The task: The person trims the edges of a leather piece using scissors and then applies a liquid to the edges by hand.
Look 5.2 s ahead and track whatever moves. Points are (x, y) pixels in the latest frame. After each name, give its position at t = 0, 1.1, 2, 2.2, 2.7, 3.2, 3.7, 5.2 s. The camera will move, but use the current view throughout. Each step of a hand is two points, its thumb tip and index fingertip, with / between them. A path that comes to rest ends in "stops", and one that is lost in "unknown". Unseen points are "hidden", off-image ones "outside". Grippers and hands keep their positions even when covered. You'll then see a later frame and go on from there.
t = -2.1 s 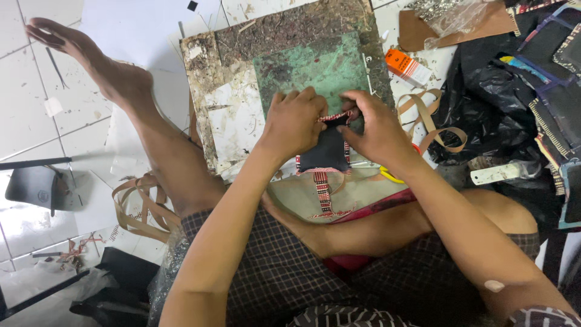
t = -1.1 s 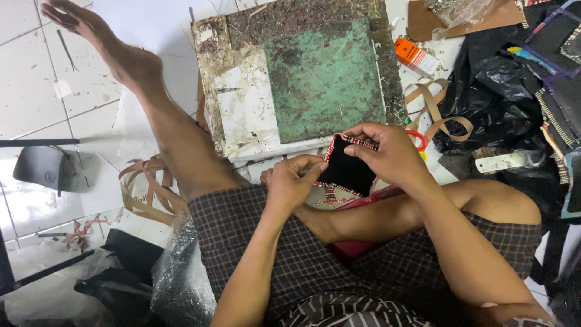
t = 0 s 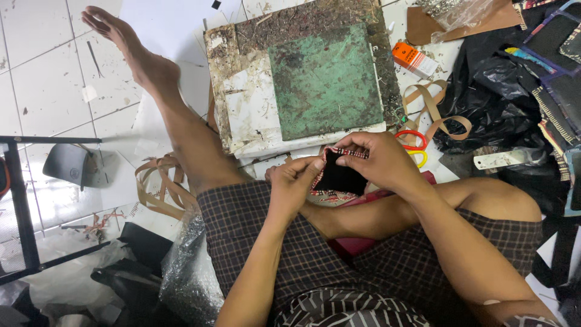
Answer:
black leather piece with red patterned trim: (341, 174) (329, 164) (334, 168) stops
left hand: (325, 162)/(330, 161) (322, 170)/(326, 162) (326, 171)/(332, 166) (325, 171)/(329, 165) (327, 174)/(330, 168) (329, 172)/(331, 165) (333, 168)/(333, 160) (334, 166)/(333, 161)
right hand: (338, 164)/(336, 151) (332, 164)/(324, 160) (337, 164)/(335, 166) (336, 164)/(332, 163) (334, 166)/(330, 165) (339, 163)/(334, 157) (342, 164)/(335, 161) (339, 164)/(335, 162)

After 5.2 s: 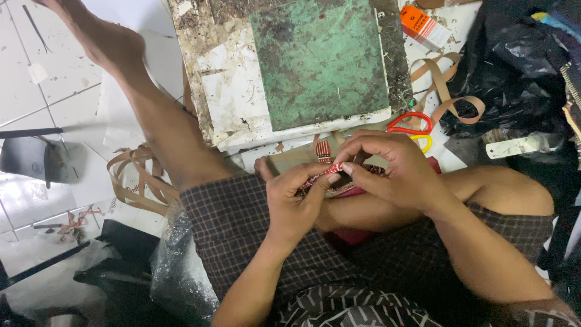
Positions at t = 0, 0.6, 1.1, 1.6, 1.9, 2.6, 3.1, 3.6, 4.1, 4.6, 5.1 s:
left hand: (336, 172)/(335, 166) (332, 171)/(330, 165) (329, 168)/(333, 164) (325, 167)/(326, 159) (312, 155)/(313, 146) (346, 174)/(342, 147) (332, 169)/(334, 161) (333, 172)/(335, 166) (347, 174)/(337, 150) (333, 162)/(335, 154) (334, 167)/(341, 159)
right hand: (342, 168)/(337, 165) (341, 157)/(334, 156) (340, 162)/(340, 158) (345, 163)/(334, 141) (358, 167)/(353, 128) (344, 173)/(340, 138) (357, 161)/(344, 155) (353, 165)/(345, 161) (351, 165)/(341, 145) (348, 168)/(342, 153) (350, 169)/(341, 153)

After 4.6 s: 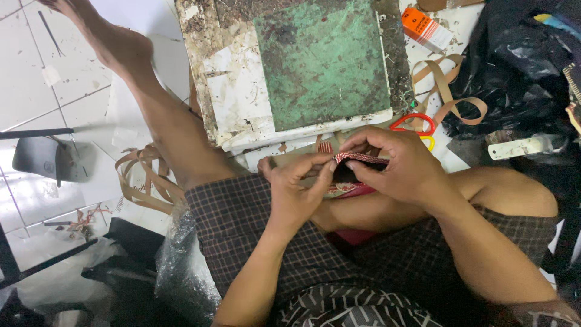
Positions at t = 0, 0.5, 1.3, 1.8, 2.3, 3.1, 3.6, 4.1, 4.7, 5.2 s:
left hand: (333, 161)/(335, 152) (334, 166)/(341, 158) (334, 165)/(337, 159) (335, 166)/(338, 158) (335, 165)/(339, 160) (332, 166)/(337, 161) (335, 168)/(335, 164) (333, 166)/(333, 161) (336, 168)/(338, 164) (331, 163)/(330, 156)
right hand: (348, 167)/(342, 152) (350, 168)/(341, 152) (348, 162)/(340, 155) (345, 164)/(341, 158) (336, 160)/(338, 151) (347, 164)/(341, 157) (342, 164)/(339, 159) (345, 166)/(340, 162) (346, 168)/(342, 162) (348, 157)/(342, 158)

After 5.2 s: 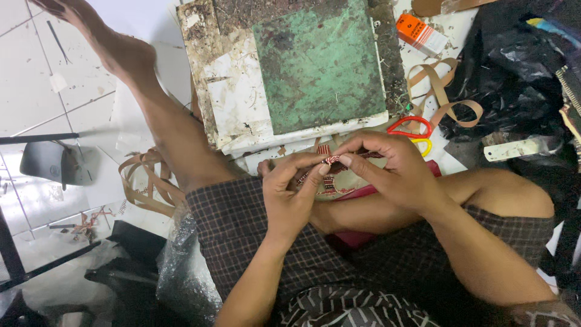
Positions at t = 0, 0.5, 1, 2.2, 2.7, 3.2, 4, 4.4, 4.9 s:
black leather piece with red patterned trim: (333, 161) (337, 172) (348, 188) (326, 185) (319, 171) (320, 173) (335, 198) (328, 189) (324, 181)
left hand: (326, 165)/(325, 157) (335, 173)/(334, 165) (324, 184)/(320, 169) (326, 171)/(323, 165) (312, 174)/(317, 163) (317, 179)/(317, 169) (326, 183)/(324, 169) stops
right hand: (342, 158)/(337, 159) (343, 164)/(341, 164) (351, 186)/(359, 143) (321, 169)/(315, 152) (322, 172)/(318, 168) (323, 166)/(319, 164) (331, 154)/(329, 159) (331, 166)/(328, 165) (329, 169)/(327, 168)

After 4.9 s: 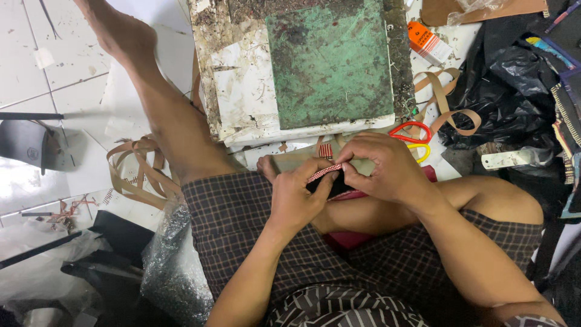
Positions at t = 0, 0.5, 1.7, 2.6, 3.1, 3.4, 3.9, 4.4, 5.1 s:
black leather piece with red patterned trim: (334, 178) (334, 172) (337, 167) (338, 167) (339, 166) (337, 164) (336, 167) (334, 164) (341, 172)
left hand: (333, 178)/(334, 169) (329, 176)/(332, 171) (325, 164)/(329, 158) (327, 167)/(333, 167) (328, 165)/(332, 166) (326, 164)/(327, 161) (333, 164)/(332, 158) (328, 166)/(329, 158) (324, 154)/(324, 149)

